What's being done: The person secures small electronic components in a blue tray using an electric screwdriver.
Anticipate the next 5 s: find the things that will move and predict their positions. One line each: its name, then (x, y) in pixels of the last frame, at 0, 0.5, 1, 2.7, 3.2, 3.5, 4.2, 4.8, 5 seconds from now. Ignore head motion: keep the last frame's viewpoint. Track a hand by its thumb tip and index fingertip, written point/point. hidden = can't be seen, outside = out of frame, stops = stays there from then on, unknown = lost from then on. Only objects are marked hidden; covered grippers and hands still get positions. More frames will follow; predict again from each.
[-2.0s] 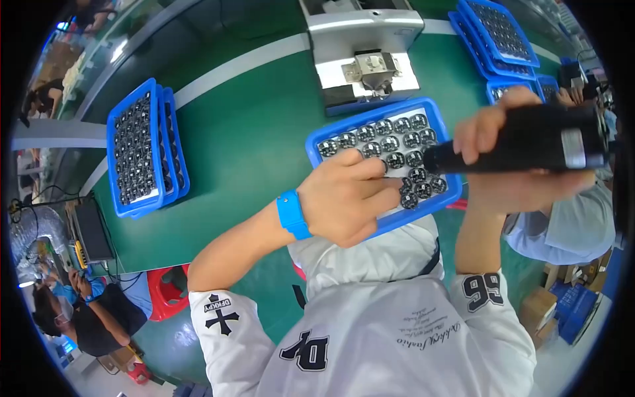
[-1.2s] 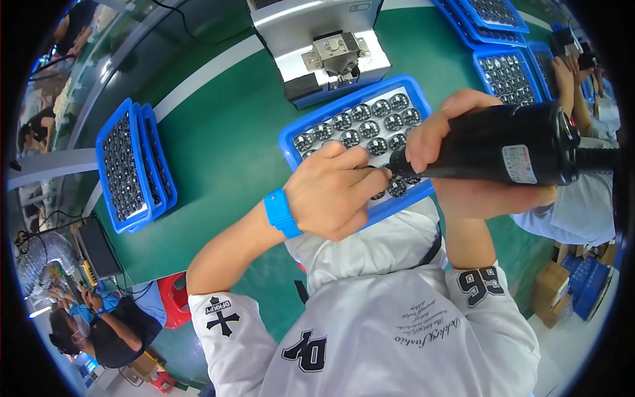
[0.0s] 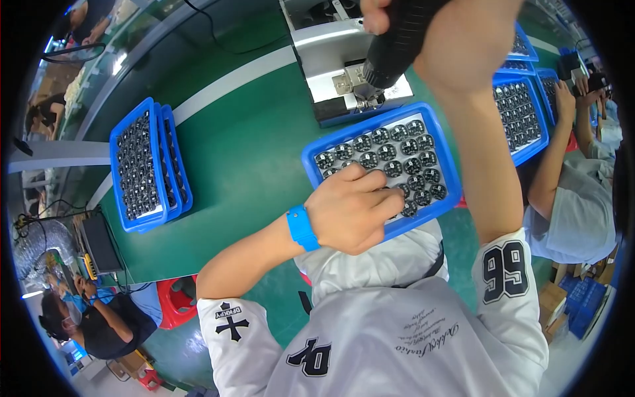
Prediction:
black electric screwdriver: (409, 22) (500, 119) (498, 193) (412, 23) (399, 23) (403, 22) (465, 40) (509, 69) (484, 32)
left hand: (374, 222)/(389, 205) (372, 223)/(381, 210) (367, 218)/(396, 196) (382, 221)/(388, 209) (377, 221)/(391, 209) (377, 221)/(391, 208) (368, 185)/(370, 170) (356, 156)/(361, 151) (324, 121)/(324, 115)

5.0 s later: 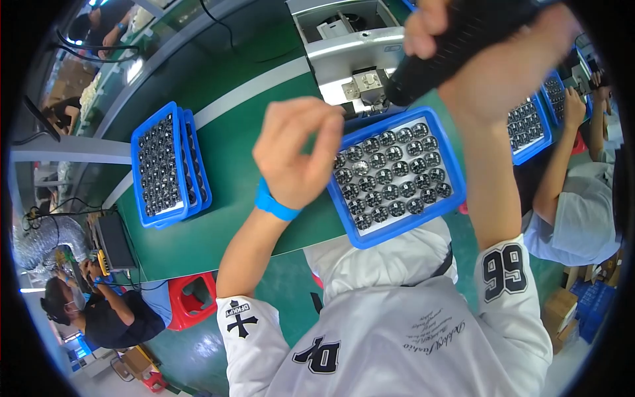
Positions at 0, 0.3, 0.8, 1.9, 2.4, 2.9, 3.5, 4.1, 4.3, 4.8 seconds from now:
black electric screwdriver: (464, 35) (392, 17) (376, 22) (523, 180) (502, 180) (492, 180) (494, 185) (405, 33) (386, 36) (410, 49)
left hand: (336, 122)/(335, 116) (319, 31)/(322, 32) (318, 42)/(317, 25) (409, 211)/(412, 204) (402, 226)/(406, 206) (405, 221)/(408, 202) (406, 219)/(406, 199) (406, 219)/(410, 199) (409, 225)/(407, 198) (405, 226)/(408, 201)

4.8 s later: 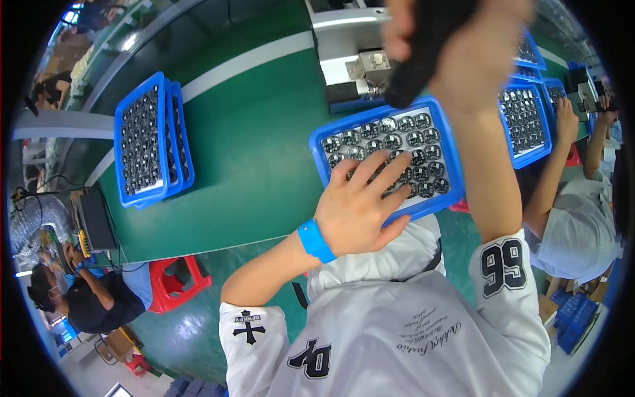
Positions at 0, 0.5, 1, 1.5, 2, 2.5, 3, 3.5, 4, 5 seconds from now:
black electric screwdriver: (437, 30) (514, 200) (497, 193) (487, 219) (512, 168) (454, 12) (415, 9) (521, 78) (522, 85) (477, 72)
left hand: (400, 220)/(406, 193) (407, 226)/(407, 193) (406, 227)/(406, 193) (399, 221)/(403, 193) (393, 224)/(404, 195) (391, 234)/(405, 198) (353, 201)/(345, 160) (315, 163)/(294, 125) (347, 162)/(350, 127) (385, 154)/(390, 132)

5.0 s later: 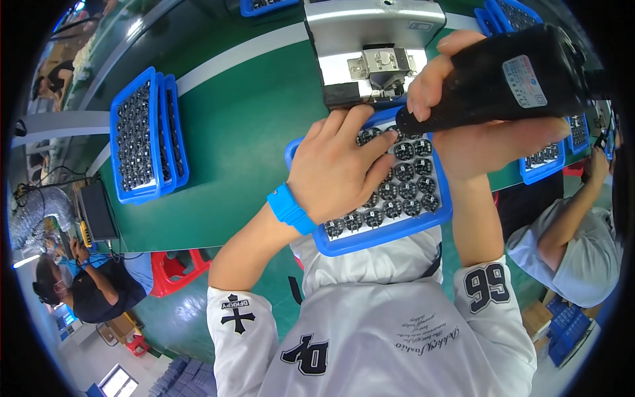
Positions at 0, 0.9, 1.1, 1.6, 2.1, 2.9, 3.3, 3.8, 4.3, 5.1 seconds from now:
black electric screwdriver: (494, 84) (531, 107) (553, 155) (559, 204) (556, 205) (553, 205) (552, 205) (551, 205) (550, 207) (547, 209)
left hand: (385, 161)/(392, 137) (384, 159)/(394, 137) (382, 157)/(391, 138) (393, 136)/(392, 131) (388, 133)/(392, 126) (387, 133)/(392, 129) (392, 129)/(399, 122) (393, 121)/(404, 111) outside (403, 136)/(387, 136)
right hand: (571, 173)/(448, 41) (595, 200)/(510, 47) (605, 231)/(564, 101) (589, 267)/(577, 161) (584, 250)/(558, 164) (581, 249)/(552, 165) (580, 249)/(552, 166) (579, 247)/(548, 164) (583, 249)/(550, 160) (581, 251)/(553, 168)

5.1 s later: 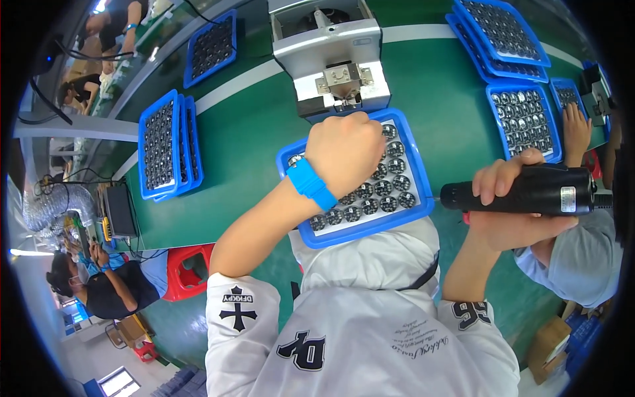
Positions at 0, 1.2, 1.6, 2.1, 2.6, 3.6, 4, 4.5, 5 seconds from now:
black electric screwdriver: (524, 191) (331, 12) (346, 14) (389, 13) outside (348, 18) (430, 57) (405, 69) (408, 79)
left hand: (379, 141)/(365, 142) (260, 177)/(260, 206) (276, 180)/(268, 209) (278, 180)/(271, 207) (275, 182)/(274, 208) (277, 181)/(275, 204) (282, 177)/(276, 166) (346, 160)/(351, 136) (348, 157)/(351, 139)

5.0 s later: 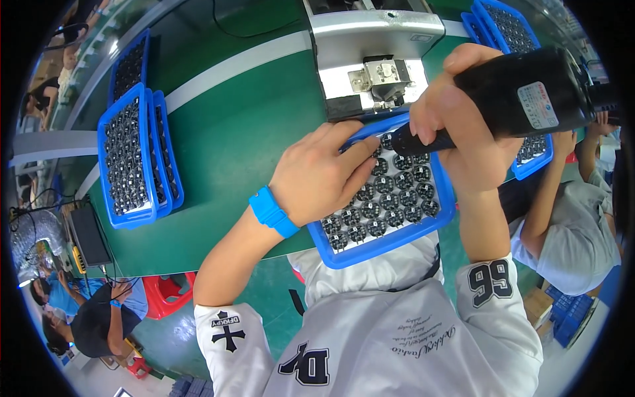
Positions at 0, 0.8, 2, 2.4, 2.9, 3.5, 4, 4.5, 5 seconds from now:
black electric screwdriver: (491, 104) (481, 113) (479, 33) (438, 29) (521, 125) (501, 127) (495, 117) (488, 91) (451, 23)
left hand: (369, 164)/(372, 143) (377, 172)/(381, 146) (378, 167)/(380, 141) (352, 172)/(364, 144) (393, 200)/(396, 189) (390, 202)/(393, 185) (390, 203)/(396, 183) (399, 196)/(393, 175) (392, 196)/(387, 180)
right hand: (439, 89)/(447, 53) (409, 111)/(429, 80) outside outside (481, 106)/(492, 72) (444, 110)/(465, 89) (437, 105)/(456, 85) (432, 98)/(440, 68) outside

